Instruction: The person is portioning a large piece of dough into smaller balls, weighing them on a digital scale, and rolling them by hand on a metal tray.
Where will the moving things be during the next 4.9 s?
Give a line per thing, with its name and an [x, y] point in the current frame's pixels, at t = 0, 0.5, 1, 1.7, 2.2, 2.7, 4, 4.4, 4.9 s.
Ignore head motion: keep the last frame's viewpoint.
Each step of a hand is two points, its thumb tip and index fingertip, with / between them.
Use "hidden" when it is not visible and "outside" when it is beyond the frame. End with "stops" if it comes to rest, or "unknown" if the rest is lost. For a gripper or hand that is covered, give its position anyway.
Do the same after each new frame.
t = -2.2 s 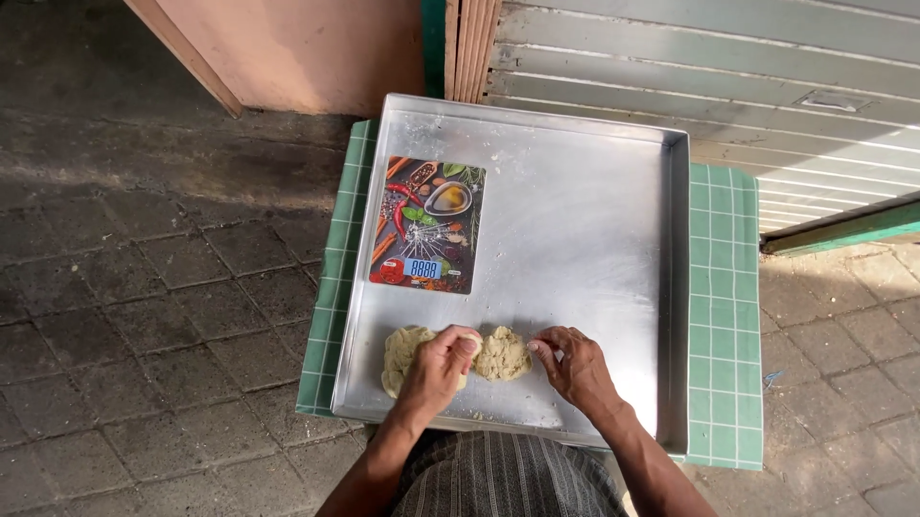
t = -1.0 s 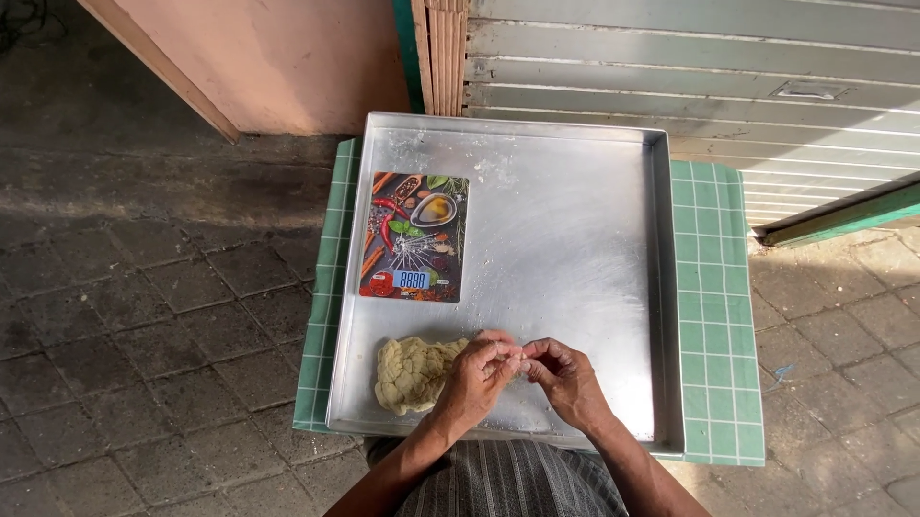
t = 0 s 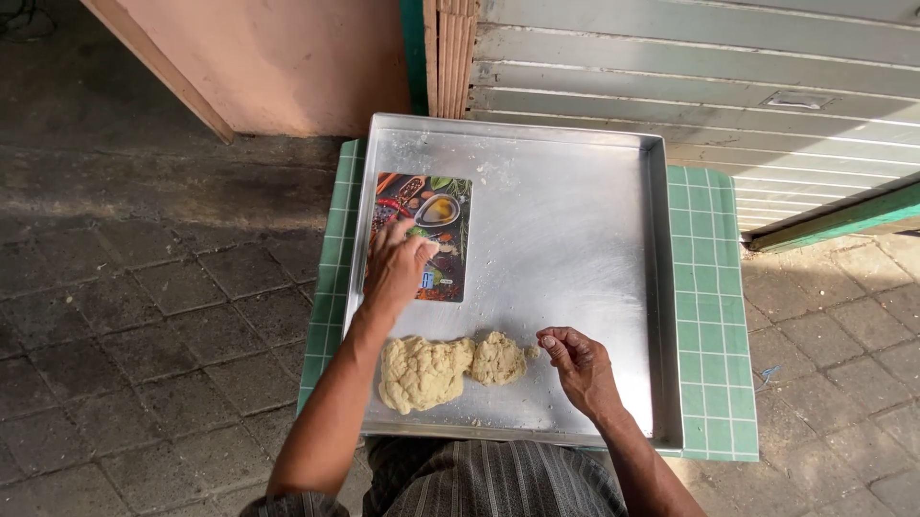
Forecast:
small dough ball: [430, 248] [448, 258] [448, 258] [448, 258] [420, 235] [420, 238] [420, 238] [441, 250] [506, 338]
left hand: [434, 238]/[426, 244] [351, 248]/[355, 229] [362, 268]/[366, 255] [412, 262]/[409, 247] [423, 238]/[420, 224] [330, 252]/[334, 232] [379, 253]/[373, 235] [444, 259]/[442, 242] [517, 351]/[512, 329]
right hand: [541, 337]/[536, 338] [543, 340]/[541, 338] [539, 340]/[537, 337] [537, 340]/[537, 337] [537, 338]/[535, 334] [536, 338]/[535, 334] [539, 338]/[533, 332] [529, 320]/[523, 314] [518, 337]/[510, 335]

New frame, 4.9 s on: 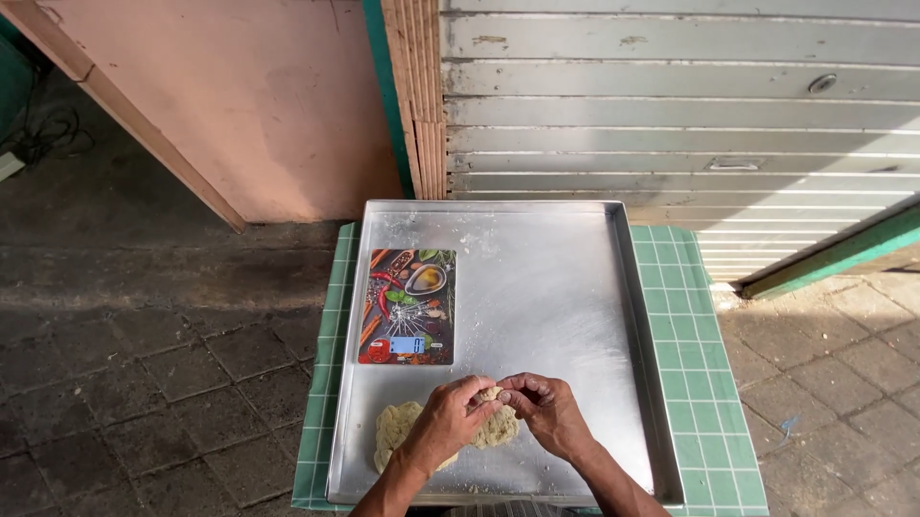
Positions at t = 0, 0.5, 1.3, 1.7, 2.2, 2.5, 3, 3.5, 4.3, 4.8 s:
small dough ball: [490, 393] [487, 409] [406, 297] [402, 298] [402, 298] [402, 298] [402, 298] [435, 316] [507, 394] [509, 391]
left hand: [501, 405]/[496, 384] [501, 421]/[501, 402] [416, 303]/[411, 298] [393, 291]/[393, 278] [385, 293]/[386, 281] [382, 289]/[384, 279] [384, 290]/[385, 280] [432, 316]/[435, 319] [497, 387]/[501, 387] [500, 381]/[503, 379]
right hand: [502, 392]/[495, 390] [500, 406]/[498, 406] [500, 419]/[500, 417] [508, 416]/[504, 410] [525, 393]/[519, 391] [524, 392]/[520, 394] [524, 390]/[520, 392] [524, 391]/[523, 376] [512, 385]/[519, 386] [512, 390]/[510, 386]

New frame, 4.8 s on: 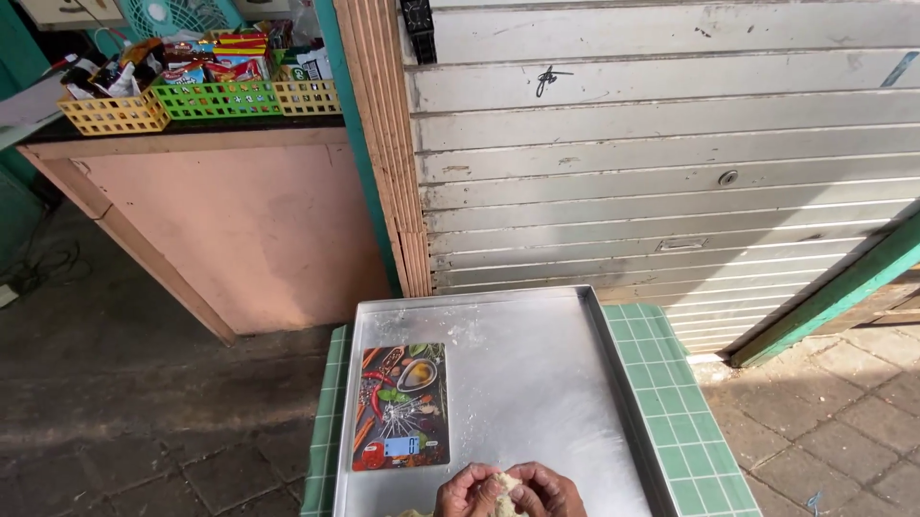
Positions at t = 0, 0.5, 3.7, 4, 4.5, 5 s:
small dough ball: [506, 485] [511, 495] [509, 482] [509, 483] [517, 491] [508, 449]
left hand: [496, 475]/[500, 473] [505, 499]/[506, 505] unknown
right hand: [509, 483]/[507, 479] [510, 494]/[511, 500] [519, 498]/[514, 491] [523, 487]/[509, 492] [517, 496]/[511, 482] [518, 451]/[509, 458]

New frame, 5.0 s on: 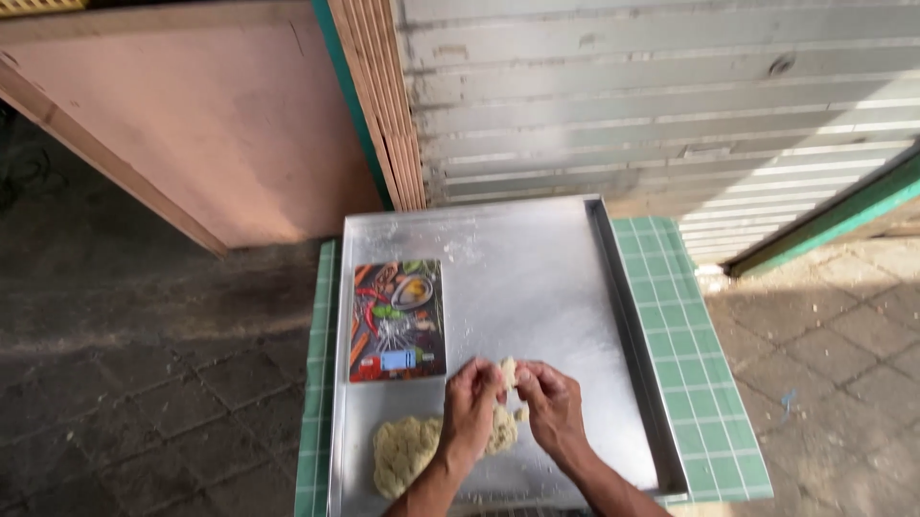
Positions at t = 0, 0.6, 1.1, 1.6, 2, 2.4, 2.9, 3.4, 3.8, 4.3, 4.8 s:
left hand: [498, 369]/[502, 391] [499, 365]/[516, 384] [501, 378]/[517, 394] [506, 388]/[503, 365] [510, 382]/[515, 369] [507, 376]/[508, 367] [510, 383]/[515, 381] [502, 371]/[509, 366] [496, 381]/[510, 387] [509, 373]/[513, 379] [501, 381]/[509, 377]
right hand: [517, 375]/[508, 380] [507, 392]/[515, 387] [522, 382]/[524, 380] [516, 387]/[518, 386] [512, 385]/[518, 384] [521, 376]/[516, 371] [521, 388]/[516, 389] [507, 386]/[506, 380] [508, 394]/[523, 395] [502, 394]/[511, 376] [519, 386]/[521, 374]

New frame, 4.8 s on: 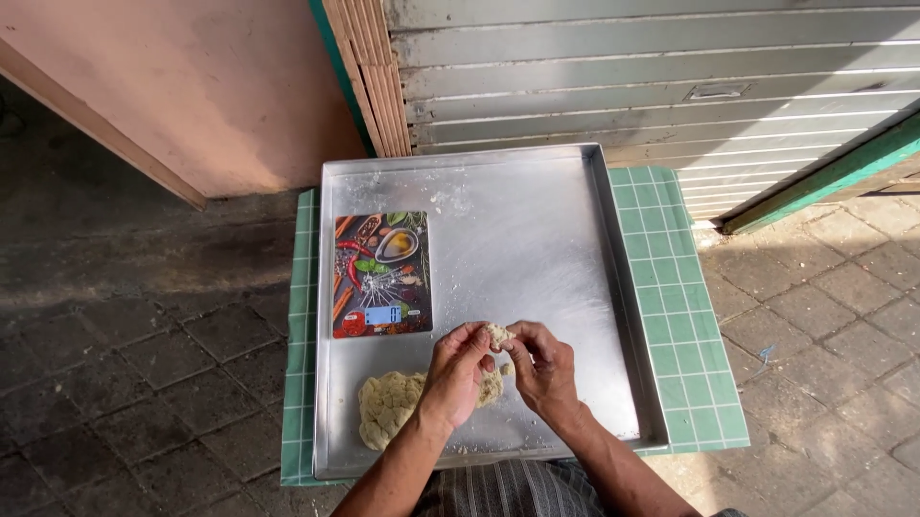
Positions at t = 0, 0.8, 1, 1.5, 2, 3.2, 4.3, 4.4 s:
left hand: [488, 335]/[497, 331] [492, 343]/[500, 329] [496, 344]/[509, 343] [496, 340]/[494, 323] [485, 339]/[489, 348] [505, 336]/[515, 331] [486, 339]/[502, 357] [486, 345]/[507, 356]
right hand: [507, 340]/[509, 327] [510, 349]/[506, 341] [512, 349]/[514, 333] [499, 345]/[499, 341] [498, 348]/[508, 325] [518, 335]/[514, 327] [496, 358]/[502, 348] [500, 356]/[501, 352]

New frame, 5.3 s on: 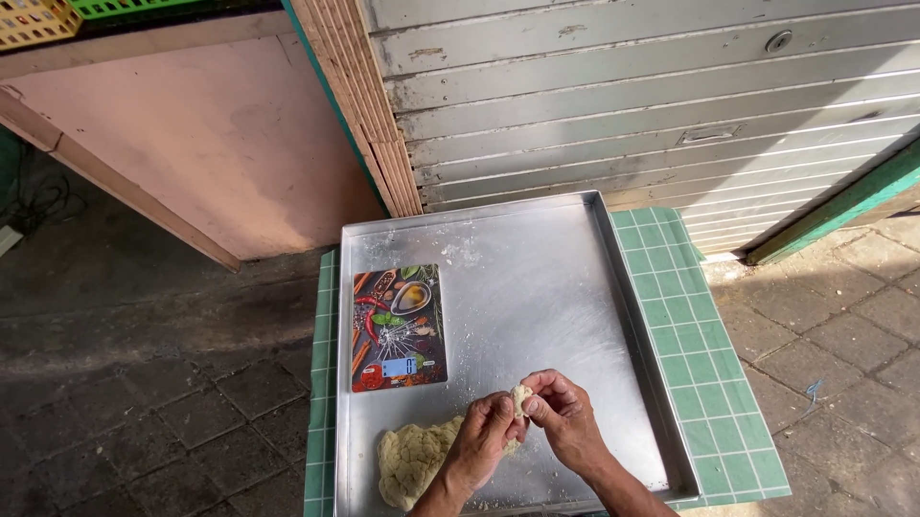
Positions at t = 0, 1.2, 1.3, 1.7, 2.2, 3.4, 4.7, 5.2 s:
small dough ball: [520, 398] [502, 401] [498, 400] [507, 396] [515, 396] [498, 394] [511, 389] [508, 390]
left hand: [510, 400]/[520, 427] [485, 398]/[499, 424] [486, 397]/[491, 426] [505, 399]/[511, 400] [507, 393]/[511, 409] [495, 400]/[494, 419] [499, 382]/[508, 410] [503, 397]/[509, 384]
right hand: [524, 399]/[518, 393] [507, 397]/[509, 395] [510, 394]/[503, 394] [519, 394]/[512, 407] [516, 402]/[512, 399] [510, 393]/[495, 401] [526, 393]/[510, 393] [513, 400]/[511, 388]

